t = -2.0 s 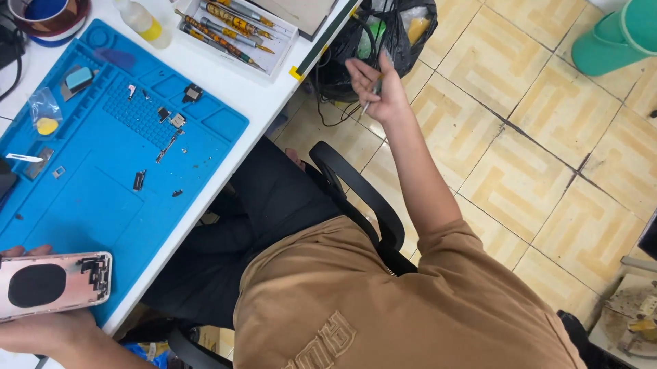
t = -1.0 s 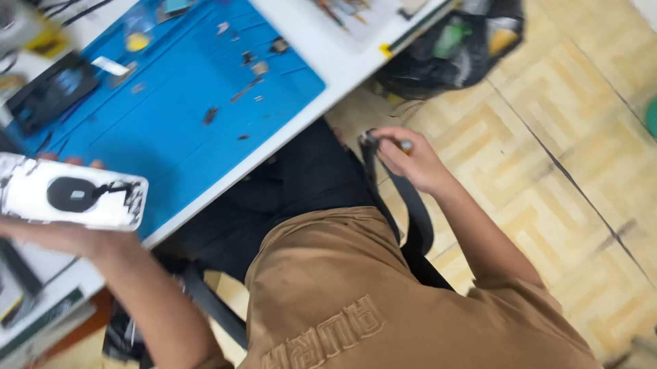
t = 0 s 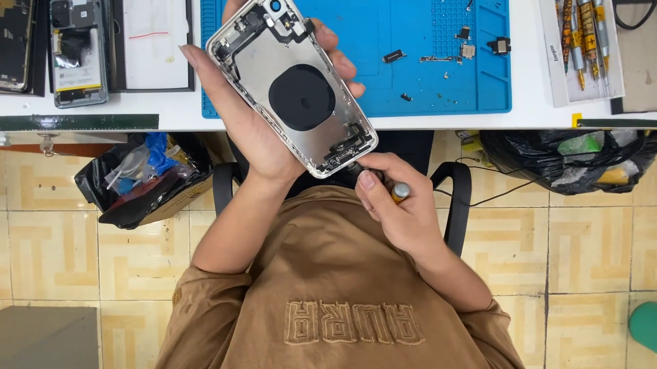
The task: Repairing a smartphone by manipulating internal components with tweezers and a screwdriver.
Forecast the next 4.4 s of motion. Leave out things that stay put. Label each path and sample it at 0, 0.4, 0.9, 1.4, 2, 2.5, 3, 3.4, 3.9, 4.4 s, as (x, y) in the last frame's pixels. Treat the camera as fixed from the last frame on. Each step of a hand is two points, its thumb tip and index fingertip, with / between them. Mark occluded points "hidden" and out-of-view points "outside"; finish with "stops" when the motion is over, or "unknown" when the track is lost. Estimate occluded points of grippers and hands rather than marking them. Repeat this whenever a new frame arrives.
open smartphone rear housing: (293, 87) (291, 99) (381, 182) (461, 257) (531, 268) (546, 291) (542, 286) (553, 292) (554, 288) (551, 280)
precision screwdriver with orange and silver handle: (397, 193) (396, 195) (477, 197) (533, 239) (528, 338) (555, 344) (544, 307) (538, 305) (540, 304) (534, 297)
black charging cable with yellow and silver connector: (355, 173) (363, 178) (493, 197) (588, 228) outside outside outside outside outside outside
left hand: (189, 55)/(276, 8) (183, 83)/(259, 4) (289, 193)/(325, 114) (509, 209)/(511, 261) (574, 220)/(602, 256) (574, 232)/(607, 258) (557, 216)/(594, 256) (566, 224)/(606, 266) (568, 227)/(602, 263) (571, 223)/(599, 259)
right hand: (367, 179)/(358, 162) (363, 181)/(355, 166) (446, 183)/(427, 174) (526, 234)/(504, 230) (569, 346)/(535, 332) (562, 345)/(566, 332) (544, 294)/(553, 295) (537, 290)/(552, 292) (539, 290)/(554, 295) (540, 283)/(545, 284)

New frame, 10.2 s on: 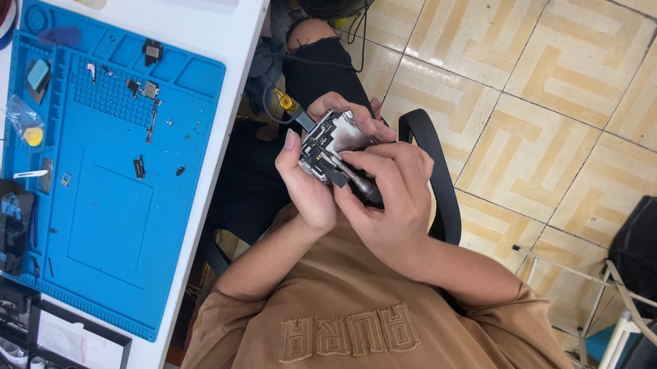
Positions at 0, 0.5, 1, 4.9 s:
right hand: (308, 150)/(301, 142) (321, 154)/(312, 147) (354, 165)/(348, 158) (350, 162)/(347, 154)

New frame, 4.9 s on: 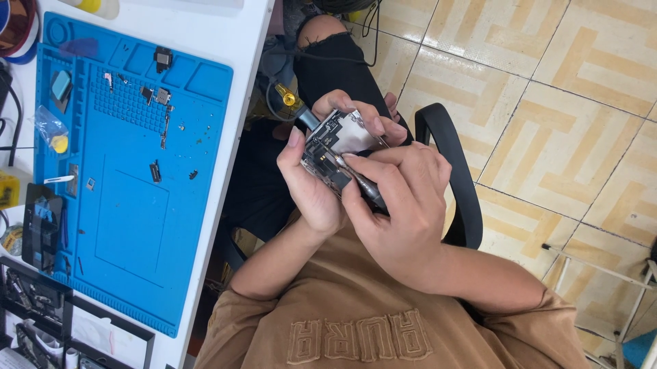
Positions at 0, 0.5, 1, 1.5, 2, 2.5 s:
open smartphone rear housing: (351, 161) (350, 163) (347, 173) stops
precision screwdriver with orange and silver handle: (366, 186) (365, 187) (377, 198) (373, 188) stops
black charging cable with yellow and silver connector: (293, 101) (292, 103) (282, 109) (285, 111) stops
left hand: (298, 128)/(350, 110) (295, 130)/(344, 114) (288, 134)/(336, 118) (290, 138)/(340, 123) (288, 140)/(336, 122) (294, 139)/(343, 122)

